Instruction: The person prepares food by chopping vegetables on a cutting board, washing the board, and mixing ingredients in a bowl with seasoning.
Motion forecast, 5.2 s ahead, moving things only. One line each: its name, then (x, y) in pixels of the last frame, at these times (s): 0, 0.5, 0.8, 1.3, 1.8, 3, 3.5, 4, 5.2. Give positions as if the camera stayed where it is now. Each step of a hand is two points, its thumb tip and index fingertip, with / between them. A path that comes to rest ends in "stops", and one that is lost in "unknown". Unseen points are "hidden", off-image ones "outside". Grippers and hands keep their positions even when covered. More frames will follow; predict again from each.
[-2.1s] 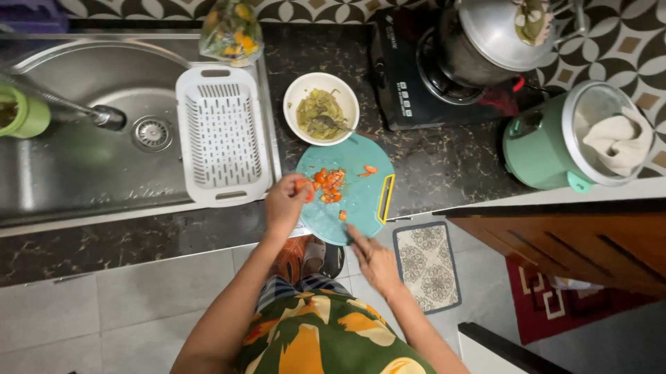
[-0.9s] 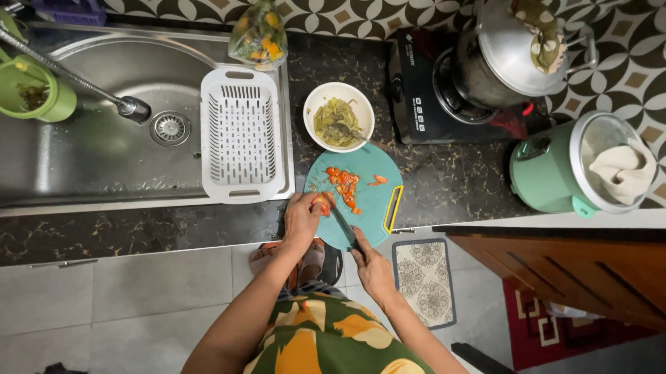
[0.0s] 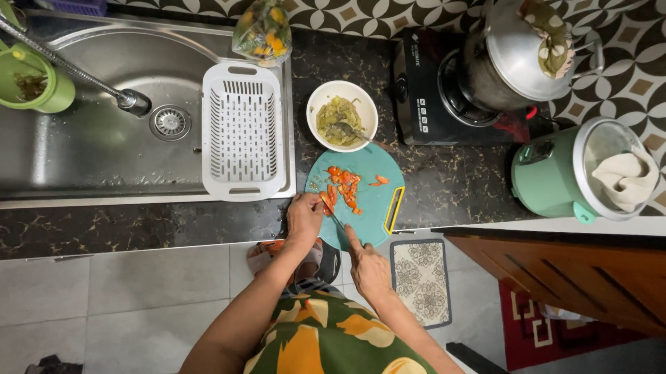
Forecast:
black-handled kitchen knife: (346, 231) (348, 231) (350, 231) (352, 231) (353, 228) (359, 228) (353, 234) (350, 225) (350, 226)
left hand: (322, 204)/(320, 201) (323, 206)/(321, 199) (322, 203)/(320, 196) (336, 202)/(333, 192) (476, 303)/(499, 274) (324, 208)/(318, 199) (325, 209)/(325, 204) stops
right hand: (352, 251)/(348, 228) (348, 243)/(352, 221) (354, 250)/(352, 225) (353, 244)/(355, 221) (353, 241)/(357, 220) (361, 249)/(364, 223) (371, 261)/(355, 231) (350, 238)/(354, 213) (351, 244)/(352, 220)

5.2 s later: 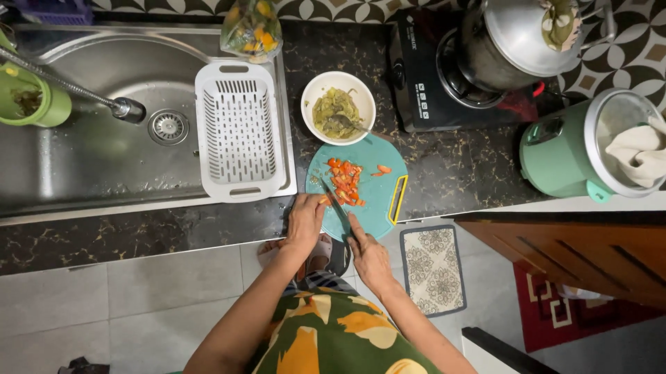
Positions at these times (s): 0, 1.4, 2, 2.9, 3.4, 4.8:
black-handled kitchen knife: (348, 222) (349, 242) (347, 236) (353, 233) (347, 226) (355, 244)
left hand: (323, 205)/(323, 200) (344, 201)/(351, 192) (346, 203)/(351, 195) (321, 208)/(327, 196) (320, 209)/(324, 206) (330, 173)/(342, 160)
right hand: (350, 241)/(349, 216) (358, 259)/(352, 235) (353, 251)/(348, 229) (360, 255)/(357, 229) (349, 241)/(353, 217) (362, 261)/(361, 236)

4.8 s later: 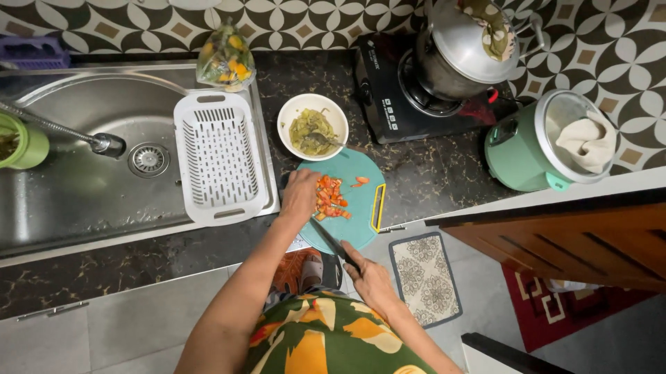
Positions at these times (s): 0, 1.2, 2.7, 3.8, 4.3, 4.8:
black-handled kitchen knife: (338, 249) (332, 231) (347, 243) (322, 253) (311, 248) (341, 230)
small tomato end scrap: (362, 180) (362, 180) (362, 180) hidden outside hidden
left hand: (309, 186)/(319, 173) (304, 212)/(303, 213) (323, 196)/(324, 192) (315, 205)/(317, 191) outside (151, 204)/(151, 206)
right hand: (346, 265)/(344, 241) (347, 255)/(336, 230) (348, 258)/(348, 233) (328, 267)/(327, 243) (320, 263)/(320, 241) (341, 247)/(347, 225)

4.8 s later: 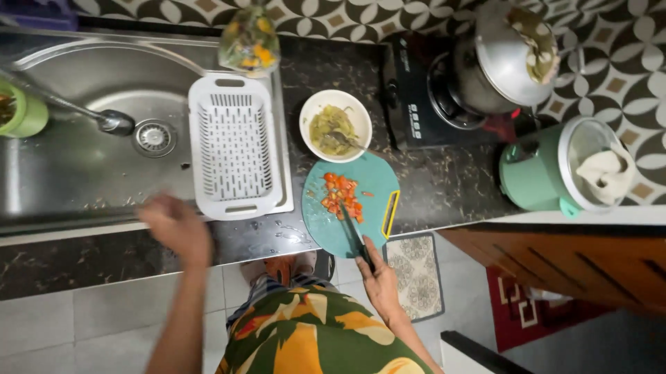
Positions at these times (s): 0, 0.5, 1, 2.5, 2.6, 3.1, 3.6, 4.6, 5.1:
black-handled kitchen knife: (359, 241) (379, 240) (389, 243) (362, 250) (361, 248) (354, 234) (363, 229) (380, 212) (392, 199)
pile of chopped tomato: (341, 196) (341, 196) (341, 196) (341, 196) (341, 196) (354, 194) (354, 194) (334, 125) (334, 125)
left hand: (166, 198)/(166, 200) (342, 210)/(337, 183) (361, 203)/(373, 191) (103, 177)/(91, 171) (211, 216)/(205, 199) (363, 189)/(354, 169) (369, 190)/(371, 184) (351, 148)/(355, 141) (354, 242)/(339, 196)
right hand: (359, 259)/(365, 235) (379, 254)/(383, 241) (386, 256)/(391, 244) (362, 262)/(365, 252) (360, 259)/(363, 249) (353, 242)/(350, 237) (357, 238)/(355, 240) (383, 225)/(378, 221) (393, 211)/(396, 199)

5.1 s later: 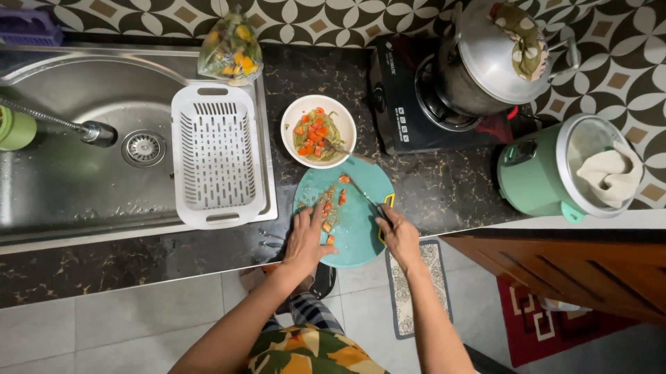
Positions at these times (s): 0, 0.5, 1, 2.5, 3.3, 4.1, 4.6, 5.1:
round teal cutting board: (344, 212) (344, 212) (344, 212) (344, 212) (344, 212) (348, 210) (342, 247) (189, 277)
black-handled kitchen knife: (375, 206) (369, 240) (348, 253) (350, 261) (361, 210) (372, 200) (355, 258) (174, 331)
left hand: (336, 251)/(319, 204) (333, 239)/(324, 206) (336, 232)/(328, 207) (335, 221)/(342, 206) (313, 153)/(317, 141) (332, 255)/(328, 253) (298, 313)/(296, 297) outside
right hand: (376, 219)/(379, 206) (372, 254)/(375, 243) (350, 263)/(350, 255) (354, 272)/(351, 268) (364, 227)/(368, 212) (384, 216)/(386, 202) (363, 275)/(370, 259) (182, 358)/(195, 336)

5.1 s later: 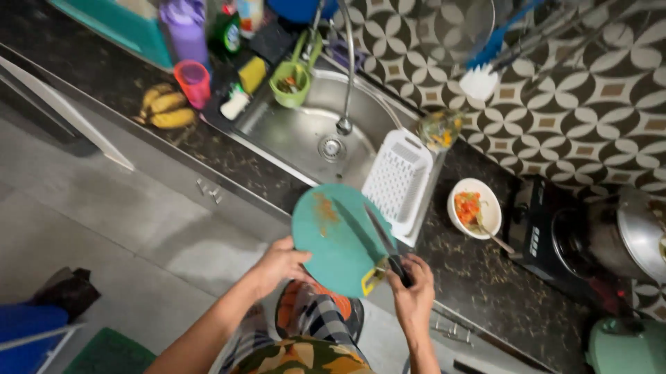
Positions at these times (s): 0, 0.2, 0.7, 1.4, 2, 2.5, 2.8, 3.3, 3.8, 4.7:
round teal cutting board: (342, 240) (308, 197) (310, 139) (311, 141) (319, 148) (317, 136) (318, 142) (319, 147) (321, 148) (331, 157)
black-handled kitchen knife: (390, 252) (363, 211) (381, 66) (329, 22) (326, 21) (354, 128) (335, 138) (333, 135) (379, 159) hidden
left hand: (313, 254)/(316, 244) (279, 202)/(285, 200) (293, 133)/(291, 138) (290, 143)/(289, 137) (294, 146)/(298, 140) (291, 130)/(285, 129) (293, 136)/(286, 135) (295, 141)/(289, 132) (293, 136)/(291, 133) (290, 145)/(291, 148)
right hand: (389, 272)/(397, 265) (364, 229)/(368, 224) (370, 82)/(374, 78) (314, 23)/(314, 21) (307, 34)/(312, 28) (349, 115)/(347, 115) (329, 139)/(330, 137) (326, 128)/(327, 132) (381, 148)/(383, 149) (358, 116)/(367, 107)

